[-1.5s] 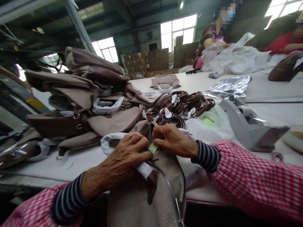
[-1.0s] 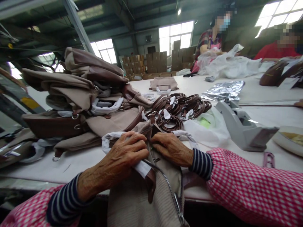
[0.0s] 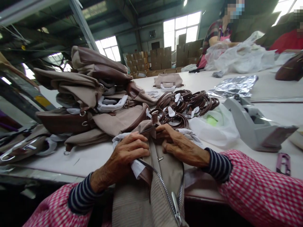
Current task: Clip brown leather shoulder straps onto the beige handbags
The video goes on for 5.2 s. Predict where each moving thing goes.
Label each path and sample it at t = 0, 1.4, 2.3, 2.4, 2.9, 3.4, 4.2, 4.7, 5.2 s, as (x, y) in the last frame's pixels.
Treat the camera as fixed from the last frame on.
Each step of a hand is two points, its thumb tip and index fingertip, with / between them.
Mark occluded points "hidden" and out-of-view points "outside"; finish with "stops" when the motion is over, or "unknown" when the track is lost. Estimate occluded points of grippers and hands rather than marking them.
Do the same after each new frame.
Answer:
beige handbag with white-wrapped handles: (149, 180) (152, 173) (151, 168) (152, 168) (156, 170) (153, 172) (153, 173) (150, 174) (149, 178)
left hand: (145, 154)/(150, 157) (159, 134)/(160, 135) (157, 138)/(154, 136) (158, 138)/(156, 138) (157, 139)/(156, 144) (158, 136)/(161, 140) (148, 140)/(151, 137) (146, 138)/(148, 135) (143, 137)/(147, 138)
right hand: (166, 147)/(154, 137) (161, 139)/(160, 141) (158, 135)/(159, 141) (159, 135)/(159, 139) (159, 161)/(162, 155) (157, 179)/(156, 162) (199, 116)/(198, 118) (216, 129)/(210, 129) (209, 144)/(208, 148)

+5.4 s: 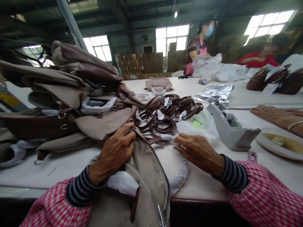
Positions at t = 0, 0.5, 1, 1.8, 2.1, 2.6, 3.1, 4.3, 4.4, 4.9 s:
beige handbag with white-wrapped handles: (135, 186) (130, 193) (132, 193) (134, 185) (132, 189) (133, 189) (131, 190) (136, 181) (137, 182) (138, 181)
left hand: (131, 141)/(134, 142) (126, 141)/(134, 136) (126, 142)/(136, 137) (128, 141)/(138, 140) (133, 143)/(139, 141) (138, 143)/(138, 146) (134, 137)/(139, 142) (132, 144)/(136, 146) (132, 143)/(135, 147) (143, 138)/(144, 141)
right hand: (177, 145)/(178, 147) (143, 146)/(141, 150) (134, 149)/(135, 152) (137, 147)/(135, 146) (137, 144)/(138, 148) (137, 144)/(138, 142) (139, 153)/(150, 156) (144, 153)/(147, 156) (144, 153)/(148, 156) (148, 150)/(150, 151)

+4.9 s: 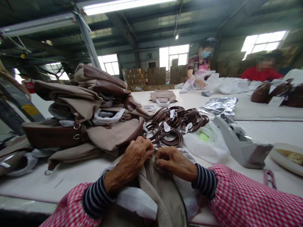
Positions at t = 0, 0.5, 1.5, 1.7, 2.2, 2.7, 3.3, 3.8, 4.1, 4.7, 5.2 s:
beige handbag with white-wrapped handles: (147, 199) (152, 188) (142, 165) (141, 167) (145, 180) (144, 207) (146, 204) (145, 200) stops
coiled brown leather shoulder strap: hidden hidden (176, 117) (177, 118) (188, 122) (183, 158) (182, 158) (178, 157) (179, 151) stops
left hand: (151, 151)/(152, 154) (160, 155)/(162, 161) (157, 156)/(156, 160) (156, 155)/(155, 160) (155, 151)/(153, 158) (155, 152)/(153, 157) (155, 152)/(153, 158) (156, 155)/(155, 162) (157, 159)/(154, 164) (156, 158)/(152, 163) (156, 157)/(153, 162)
right hand: (157, 164)/(158, 165) (162, 156)/(165, 160) (173, 114)/(173, 113) (175, 115)/(176, 116) (183, 121)/(191, 125) (187, 157)/(182, 145) (187, 151)/(181, 148) (172, 160)/(172, 160) (174, 149)/(171, 147) (174, 153)/(167, 139) (174, 153)/(167, 138)

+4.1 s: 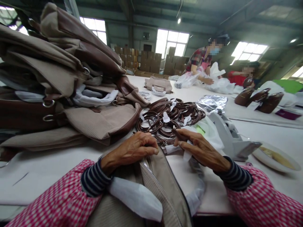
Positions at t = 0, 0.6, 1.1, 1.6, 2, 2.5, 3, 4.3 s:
coiled brown leather shoulder strap: (182, 144) (181, 144) (180, 144) (180, 145) (178, 146) (178, 158) (183, 154) (175, 154)
left hand: (159, 151)/(155, 156) (158, 150)/(153, 155) (157, 148)/(153, 153) (157, 151)/(154, 155) (157, 150)/(152, 154) (156, 149)/(155, 153) (157, 147)/(154, 152) (155, 138)/(155, 141)
right hand: (178, 141)/(173, 139) (177, 146)/(169, 130) (177, 145)/(168, 129) (177, 145)/(168, 130) (175, 148)/(165, 131) (171, 154)/(167, 151) (167, 140)/(168, 143) (159, 135)/(154, 137)

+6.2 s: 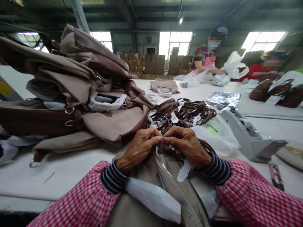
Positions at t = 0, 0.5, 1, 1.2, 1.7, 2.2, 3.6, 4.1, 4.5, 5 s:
beige handbag with white-wrapped handles: (156, 192) (158, 199) (157, 198) (157, 199) (167, 215) (171, 206) (171, 208) (168, 200) (168, 200) (167, 204)
coiled brown leather shoulder strap: (189, 153) (194, 153) (192, 153) (194, 153) (203, 157) (201, 155) (203, 158) (202, 158) (198, 157) (202, 162)
left hand: (165, 138)/(163, 143) (167, 138)/(164, 143) (166, 140)/(163, 144) (168, 139)/(164, 145) (189, 158)/(194, 154) (193, 160)/(193, 158) (194, 167)/(195, 166) (193, 165)/(195, 160) (177, 164)/(191, 159) (177, 158)/(195, 150)
right hand: (162, 139)/(165, 142) (165, 138)/(167, 141) (163, 140)/(166, 143) (165, 139)/(167, 142) (206, 173)/(202, 169) (208, 168)/(204, 173) (212, 157)/(212, 165) (207, 160)/(207, 164) (199, 177)/(201, 173) (214, 180)/(215, 182)

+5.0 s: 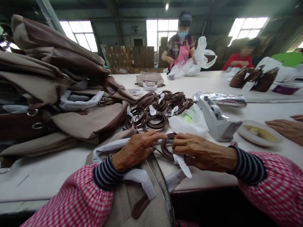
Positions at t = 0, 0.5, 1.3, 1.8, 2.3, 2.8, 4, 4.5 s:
beige handbag with white-wrapped handles: (137, 186) (137, 185) (139, 189) (138, 186) (139, 183) (137, 185) hidden (132, 192)
coiled brown leather shoulder strap: (171, 147) (167, 144) (166, 143) (167, 139) (166, 140) (166, 143) (163, 141) (154, 166)
left hand: (151, 147)/(166, 138) (159, 153)/(160, 153) (160, 151)/(158, 151) (161, 149)/(162, 147) (166, 152)/(161, 154) (166, 159)/(167, 151) unknown
right hand: (180, 160)/(180, 162) (182, 156)/(173, 142) (171, 157)/(165, 160) (168, 144)/(165, 147) (172, 154)/(164, 156) (199, 127)/(197, 126) (169, 131)/(163, 126) (154, 151)/(153, 154)

